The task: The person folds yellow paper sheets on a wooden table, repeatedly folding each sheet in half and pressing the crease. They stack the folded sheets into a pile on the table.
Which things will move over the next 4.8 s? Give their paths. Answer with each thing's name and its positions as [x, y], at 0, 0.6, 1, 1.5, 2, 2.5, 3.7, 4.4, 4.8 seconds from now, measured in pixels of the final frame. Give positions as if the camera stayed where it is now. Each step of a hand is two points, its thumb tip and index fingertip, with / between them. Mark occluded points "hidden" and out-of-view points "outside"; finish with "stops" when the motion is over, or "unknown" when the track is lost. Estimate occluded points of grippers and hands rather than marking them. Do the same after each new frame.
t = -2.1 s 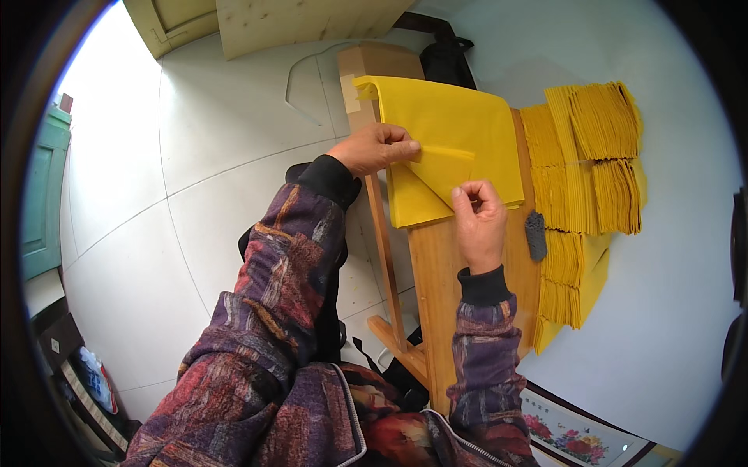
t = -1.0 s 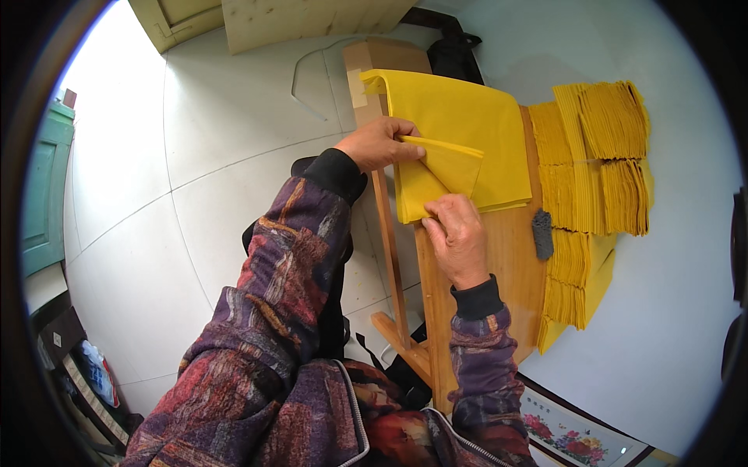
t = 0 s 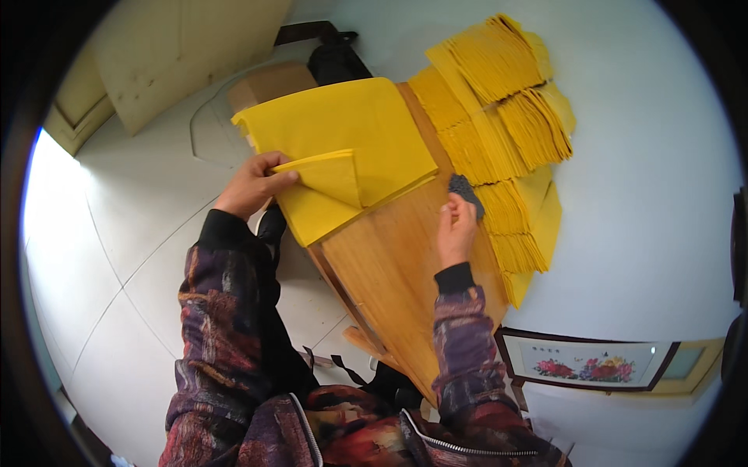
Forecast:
thin bunch of yellow paper sheets: [341, 142] [337, 141] [335, 139] [332, 139] [332, 138] [333, 137] [379, 179] [448, 306] [445, 317]
left hand: [297, 173]/[296, 174] [302, 172]/[302, 171] [306, 173]/[306, 171] [305, 173]/[307, 173] [304, 173]/[305, 174] [305, 183]/[301, 179] [278, 176]/[250, 118] [376, 334]/[404, 303] [356, 335]/[392, 310]
right hand: [444, 207]/[448, 199] [366, 242]/[365, 228] [332, 238]/[326, 226] [336, 227]/[335, 223] [338, 216]/[341, 216] [350, 162]/[357, 168] [422, 276]/[425, 269] [447, 373]/[449, 371] [450, 391]/[451, 386]

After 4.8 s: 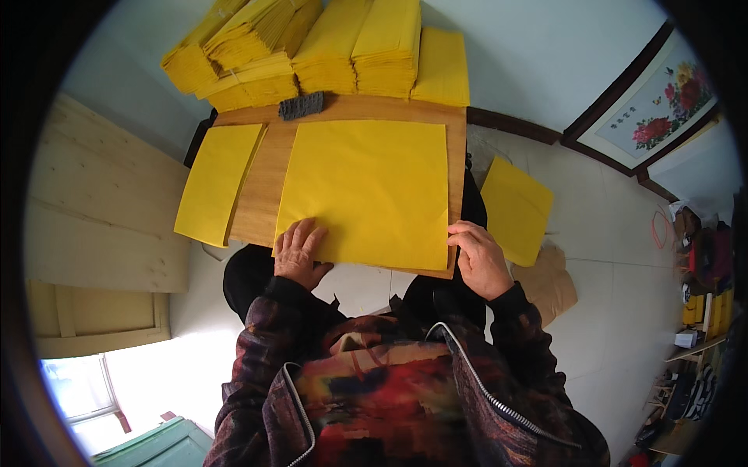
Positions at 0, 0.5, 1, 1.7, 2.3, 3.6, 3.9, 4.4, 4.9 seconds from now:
left hand: [328, 267]/[323, 228] [297, 182]/[286, 174] [294, 175]/[284, 166] [295, 173]/[288, 163] [337, 278]/[336, 242] [358, 260]/[352, 239] [364, 257]/[348, 240] [358, 253]/[351, 236] [363, 258]/[359, 240]
right hand: [463, 250]/[455, 244] [439, 190]/[444, 173] [442, 189]/[451, 174] [447, 169]/[451, 159] [413, 264]/[410, 242] [394, 243]/[391, 243] [381, 256]/[384, 244] [370, 255]/[382, 242] [375, 259]/[384, 241]

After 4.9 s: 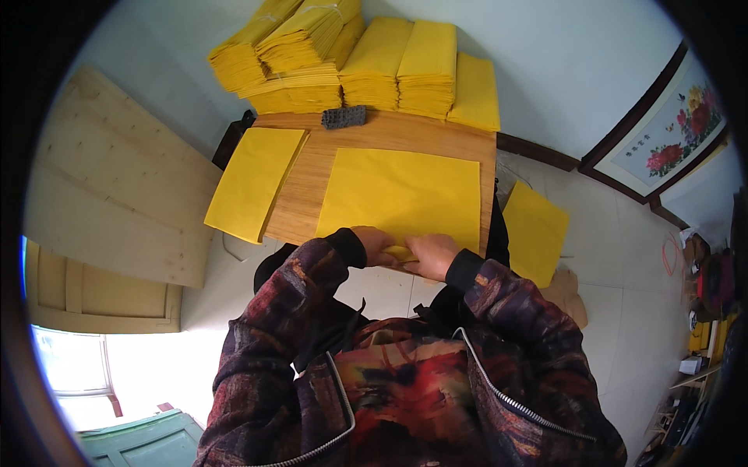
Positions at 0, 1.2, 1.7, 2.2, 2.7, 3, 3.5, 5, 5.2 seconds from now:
thin bunch of yellow paper sheets: [403, 204] [402, 214] [395, 218] [394, 225] [400, 233] [399, 232] [395, 238] [387, 245] [386, 243]
left hand: [395, 266]/[392, 249] [391, 261]/[387, 243] [383, 260]/[384, 245] [380, 263]/[384, 248] [375, 253]/[373, 238] [375, 257]/[370, 244] [373, 250]/[370, 236] [356, 257]/[360, 241] [360, 240]/[363, 228]
right hand: [406, 268]/[416, 251] [416, 264]/[420, 247] [421, 258]/[426, 239] [429, 255]/[430, 240] [433, 257]/[431, 247] [436, 251]/[436, 242] [434, 264]/[434, 246] [432, 270]/[432, 241] [425, 285]/[422, 271]

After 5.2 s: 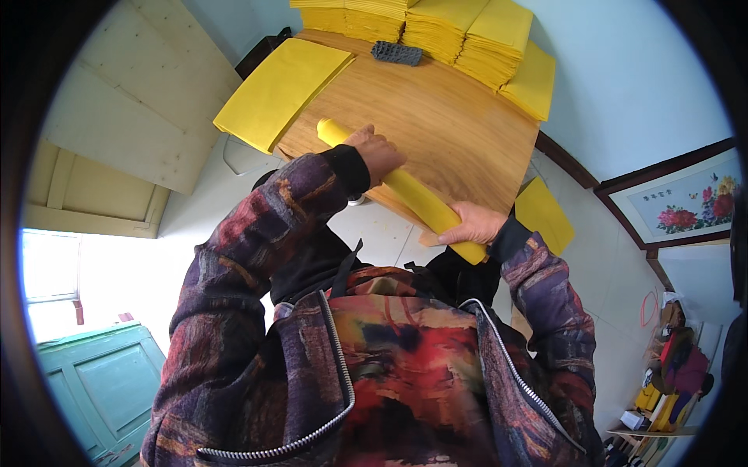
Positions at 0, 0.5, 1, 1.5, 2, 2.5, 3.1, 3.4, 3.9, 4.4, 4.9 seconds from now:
thin bunch of yellow paper sheets: [406, 187] [405, 191] [407, 176] [368, 180] [360, 177] [368, 173] [356, 187] [377, 182] [409, 173] [432, 153] [426, 163]
left hand: [378, 177]/[386, 166] [370, 188]/[377, 174] [375, 178]/[375, 162] [410, 217]/[419, 196] [397, 220]/[412, 183] [400, 214]/[412, 189] [395, 216]/[407, 198] [406, 216]/[419, 205] [423, 196]/[435, 189] [398, 226]/[402, 218] [406, 240]/[423, 207]
right hand: [435, 241]/[433, 227] [452, 229]/[460, 209] [463, 220]/[470, 203] [449, 230]/[446, 198] [434, 231]/[435, 205] [426, 242]/[429, 220] [420, 231]/[423, 209] [433, 221]/[439, 225] [452, 202]/[461, 204] [475, 146]/[479, 145] [479, 124]/[480, 122]

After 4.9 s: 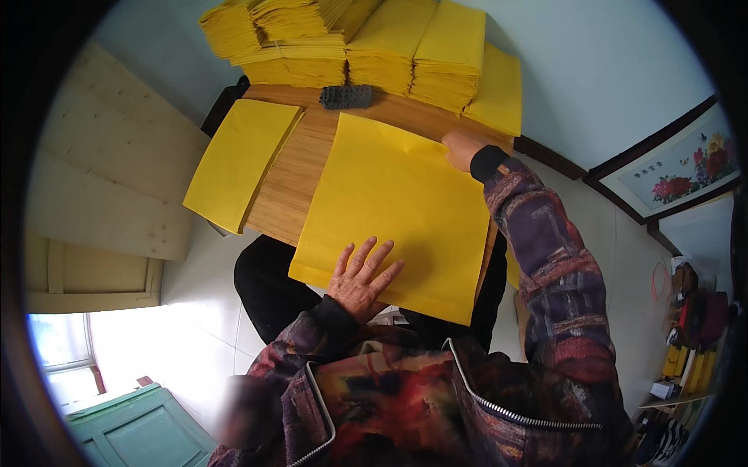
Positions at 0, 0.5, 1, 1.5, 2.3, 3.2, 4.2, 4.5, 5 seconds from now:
thin bunch of yellow paper sheets: [397, 212] [401, 198] [408, 195] [407, 196] [408, 195] [414, 198] [409, 202] [413, 209] [411, 201]
left hand: [390, 298]/[399, 264] [379, 289]/[396, 248] [378, 289]/[393, 246] [308, 187]/[300, 170] [325, 186]/[317, 165] [331, 186]/[327, 164] [329, 257]/[334, 229] [311, 253]/[321, 237] [312, 235]/[316, 225]
right hand: [448, 154]/[448, 150] [456, 132]/[457, 132] [478, 146]/[482, 130] [491, 248]/[496, 231] [477, 262]/[487, 240] [476, 275]/[488, 254] [448, 306]/[464, 266] [458, 307]/[462, 272] [476, 286]/[474, 271]

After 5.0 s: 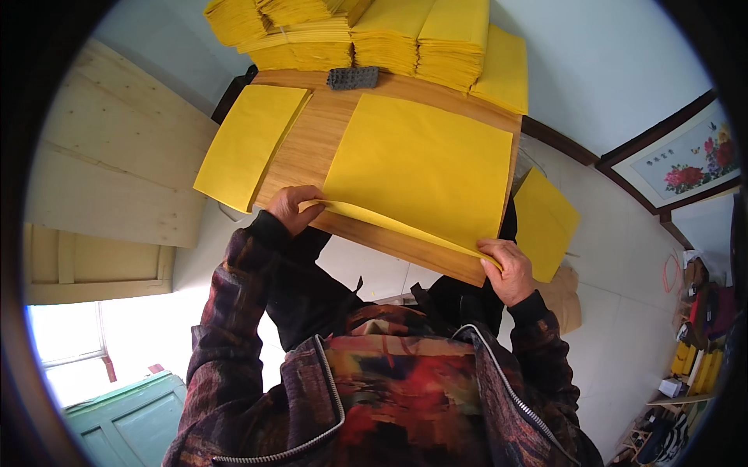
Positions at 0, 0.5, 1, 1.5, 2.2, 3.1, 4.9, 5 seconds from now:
thin bunch of yellow paper sheets: [418, 177] [418, 171] [422, 168] [423, 161] stops
left hand: [320, 212]/[325, 203] [321, 206]/[335, 187] [331, 186]/[335, 179] [336, 170]/[331, 174] [340, 167]/[332, 160] [335, 165]/[328, 146] [341, 162]/[338, 161] [341, 161]/[338, 160]
right hand: [485, 265]/[484, 249] [489, 257]/[488, 248] [496, 222]/[498, 217] [500, 196]/[509, 203] [503, 199]/[509, 205] [502, 197]/[509, 186] stops

